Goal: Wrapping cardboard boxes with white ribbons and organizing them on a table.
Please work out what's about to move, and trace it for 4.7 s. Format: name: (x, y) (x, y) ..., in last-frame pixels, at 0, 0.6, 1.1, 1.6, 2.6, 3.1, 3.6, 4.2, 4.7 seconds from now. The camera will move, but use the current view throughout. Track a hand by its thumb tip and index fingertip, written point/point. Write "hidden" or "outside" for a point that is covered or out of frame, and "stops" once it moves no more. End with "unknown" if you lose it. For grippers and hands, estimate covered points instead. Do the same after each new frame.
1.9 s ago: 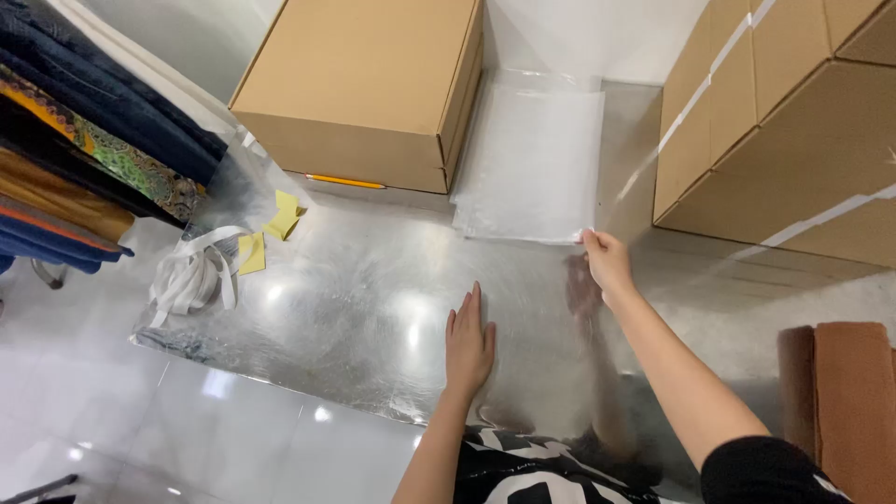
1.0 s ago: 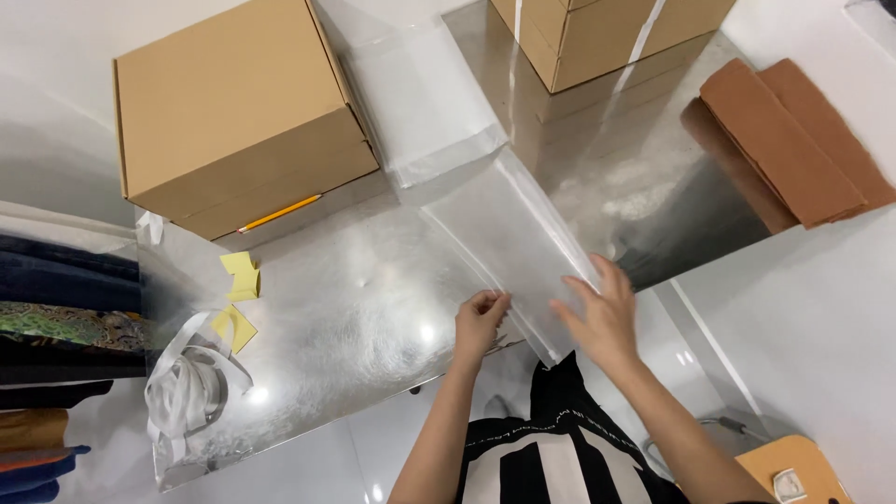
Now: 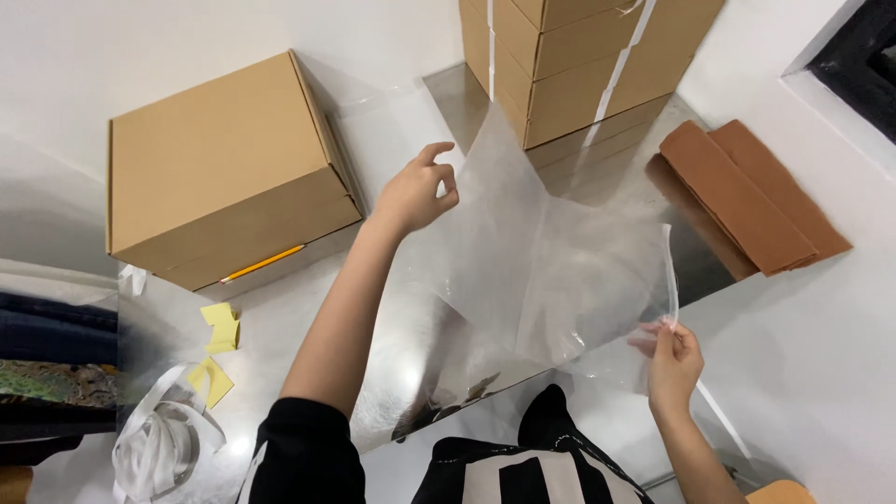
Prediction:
clear plastic zip bag: (543, 266) (536, 244) (534, 245) (535, 245) (546, 248) (539, 240) (529, 229) (507, 226) (493, 257)
left hand: (453, 200)/(447, 198) (426, 209)/(420, 207) (443, 230)/(429, 228) (441, 229)/(431, 226) (413, 200)/(411, 199) (413, 180)/(418, 191) (417, 173)/(419, 171) (452, 256)/(436, 233) (460, 382)/(461, 384)
right hand: (665, 328)/(661, 319) (602, 326)/(603, 330) (601, 268)/(616, 282) (572, 250)/(576, 254) (589, 259)/(591, 268) (589, 259)/(593, 265) (578, 263)/(580, 266) (524, 309)/(515, 290) (504, 354)/(496, 341)

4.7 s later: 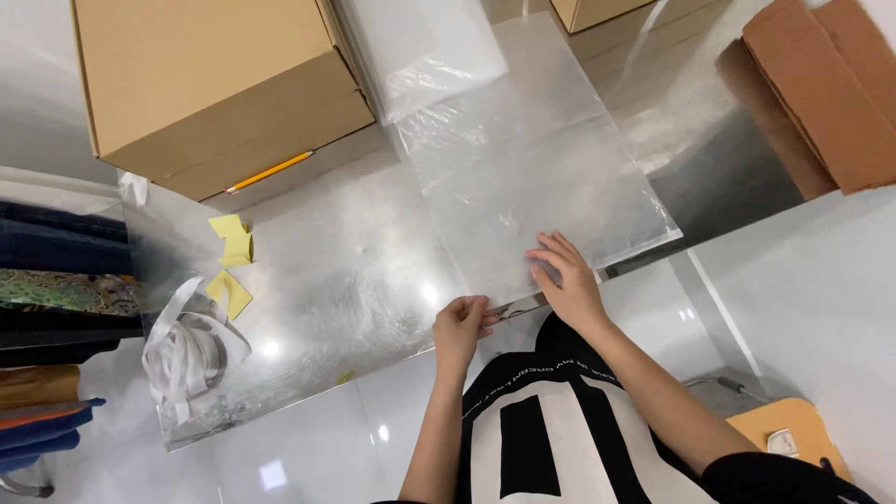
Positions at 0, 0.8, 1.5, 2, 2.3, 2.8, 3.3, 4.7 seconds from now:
clear plastic zip bag: (529, 161) (523, 179) (497, 178) (518, 173) (519, 178) (525, 184) (533, 209) (554, 129)
left hand: (486, 298)/(486, 300) (480, 326)/(484, 345) (416, 297)/(418, 320) (523, 300)/(497, 287) (523, 310)/(500, 285) (513, 277)/(502, 283) (505, 259)/(493, 282) (538, 262)/(534, 259)
right hand: (535, 270)/(527, 256) (487, 324)/(488, 346) (646, 249)/(638, 262) (673, 244)/(665, 261) (675, 249)/(668, 267) (602, 267)/(590, 280) (508, 229)/(512, 188) (703, 222)/(695, 213)

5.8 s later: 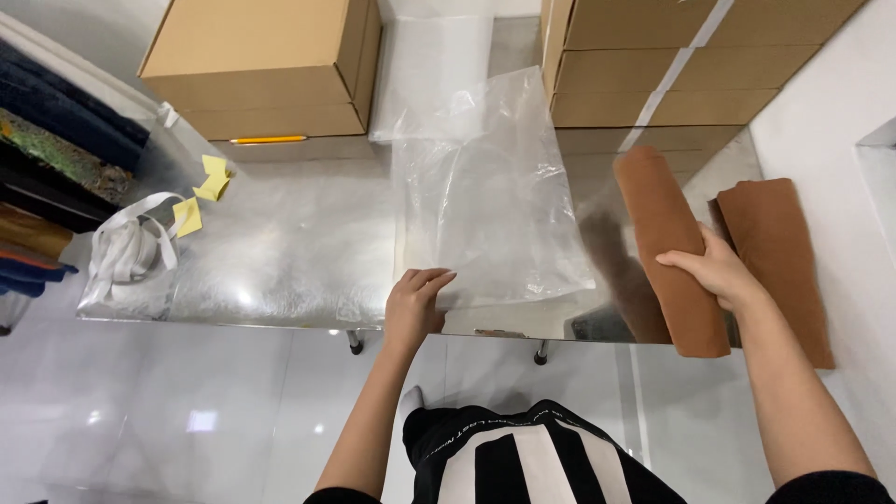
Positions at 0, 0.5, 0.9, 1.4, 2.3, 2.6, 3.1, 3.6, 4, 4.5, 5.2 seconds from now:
clear plastic zip bag: (493, 203) (488, 199) (464, 210) (430, 234) (445, 268) (446, 265) (406, 269) (417, 268) (417, 258) (421, 262) (414, 268)
rolled brown fabric: (673, 252) (545, 322) (494, 218) (437, 214) (438, 249) (434, 240) (401, 211) (404, 204) (401, 168) stops
left hand: (418, 307)/(451, 275) (429, 283)/(464, 237) (401, 296)/(439, 264) (331, 322)/(324, 269) (362, 302)/(362, 309) (365, 311)/(362, 313) (313, 323)/(314, 332) (339, 309)/(336, 318) (349, 318)/(344, 325) (354, 315)/(349, 322) (341, 299)/(345, 304)
right hand: (659, 256)/(667, 235) (527, 325)/(523, 302) (486, 204)/(485, 219) (419, 186)/(451, 218) (418, 295)/(415, 265) (402, 287)/(395, 257) (367, 251)/(372, 219) (391, 246)/(394, 221) (391, 207)/(394, 186) (435, 239)/(456, 215) (500, 397)/(482, 390)

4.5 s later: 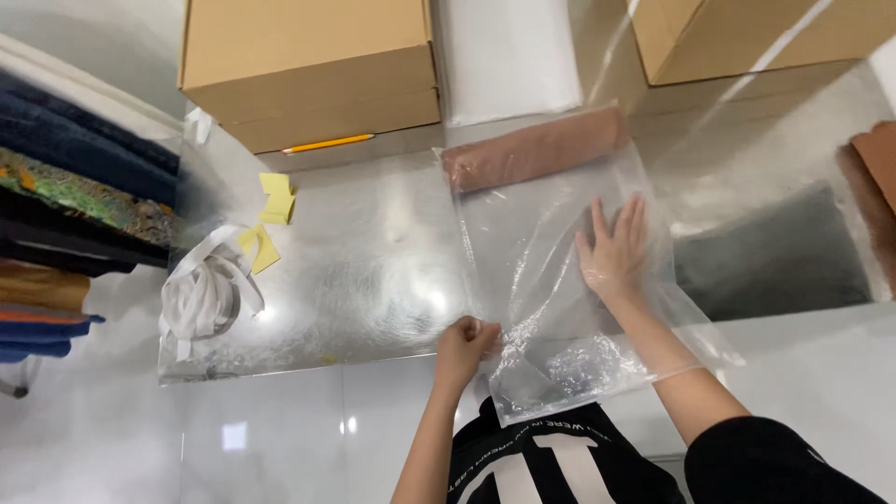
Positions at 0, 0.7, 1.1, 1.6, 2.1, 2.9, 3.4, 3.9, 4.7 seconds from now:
clear plastic zip bag: (567, 259) (560, 267) (545, 254) (527, 250) (530, 248) (581, 202) (577, 213) (576, 226) (576, 235)
rolled brown fabric: (535, 148) (535, 148) (528, 167) (525, 171) (526, 170) (573, 116) (571, 124) stops
left hand: (500, 329)/(489, 337) (481, 314)/(482, 318) (456, 311)/(453, 315) (472, 229)/(460, 204) (485, 227)/(474, 196) (553, 175)/(542, 144) (532, 194)/(522, 169) (499, 303)/(470, 263) (501, 335)/(469, 289)
right hand: (578, 230)/(595, 199) (684, 392)/(663, 388) (677, 307)/(669, 283) (553, 203)/(551, 172) (549, 223)/(551, 194) (596, 166)/(603, 139) (619, 208)/(625, 183) (649, 278)/(656, 256) (632, 303)/(646, 275)

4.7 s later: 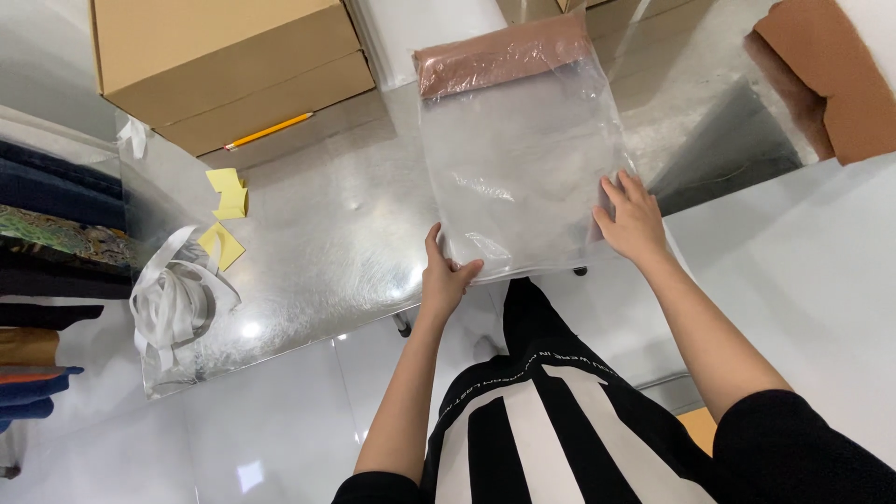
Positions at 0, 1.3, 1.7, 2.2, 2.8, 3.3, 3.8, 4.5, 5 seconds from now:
clear plastic zip bag: (529, 154) (524, 136) (519, 132) (532, 128) (525, 140) (525, 145) (527, 157) (519, 145) (513, 117)
left hand: (479, 264)/(439, 229) (476, 259)/(437, 228) (458, 152)/(442, 130) (511, 114)/(491, 80) (492, 159)/(481, 132) (485, 241)/(477, 210) (548, 262)/(535, 230) (561, 202)/(572, 171) (598, 121)/(590, 111)
right hand: (595, 208)/(603, 181) (539, 112)/(547, 84) (545, 117)/(547, 101) (554, 79)/(544, 70) (560, 134)/(558, 110) (622, 209)/(671, 185) (662, 237)/(664, 226) (650, 143)/(645, 135) (607, 109)/(602, 112)

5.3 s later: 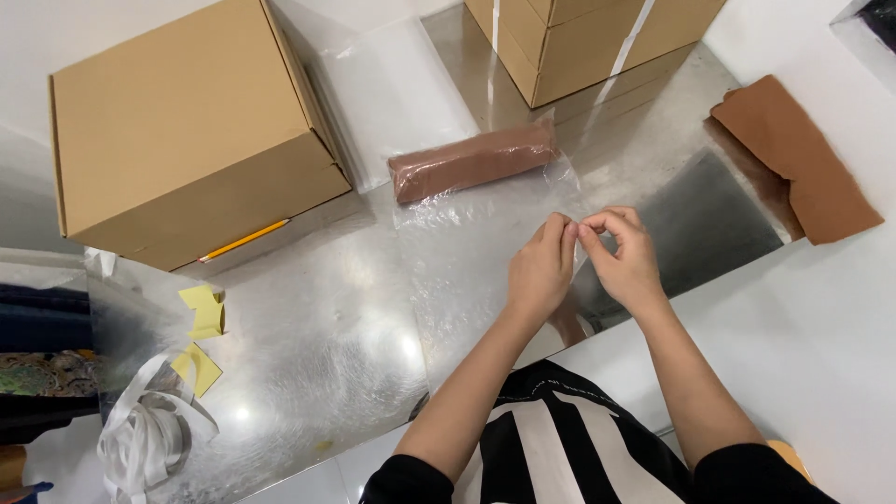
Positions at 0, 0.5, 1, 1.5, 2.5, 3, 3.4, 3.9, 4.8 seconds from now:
clear plastic zip bag: (487, 235) (498, 247) (505, 259) (509, 276) (505, 252) (493, 196) (470, 99) (493, 194) (496, 243)
rolled brown fabric: (473, 161) (473, 161) (473, 161) (473, 161) (473, 161) (477, 158) (474, 137) (482, 170) (495, 203)
left hand: (573, 228)/(570, 233) (526, 305)/(519, 312) (461, 380)/(454, 382) (426, 382)/(420, 394) (410, 276)/(409, 279) (375, 174)/(382, 187) (352, 66)/(361, 86) (397, 258)/(402, 266) (390, 289)/(395, 299)
right hand: (580, 228)/(577, 234) (591, 231)/(587, 235) (636, 242)/(633, 249) (652, 287)/(639, 307) (595, 228)/(600, 228) (612, 135)/(609, 150) (601, 27)/(598, 48) (616, 208)/(609, 216) (604, 295)/(608, 300)

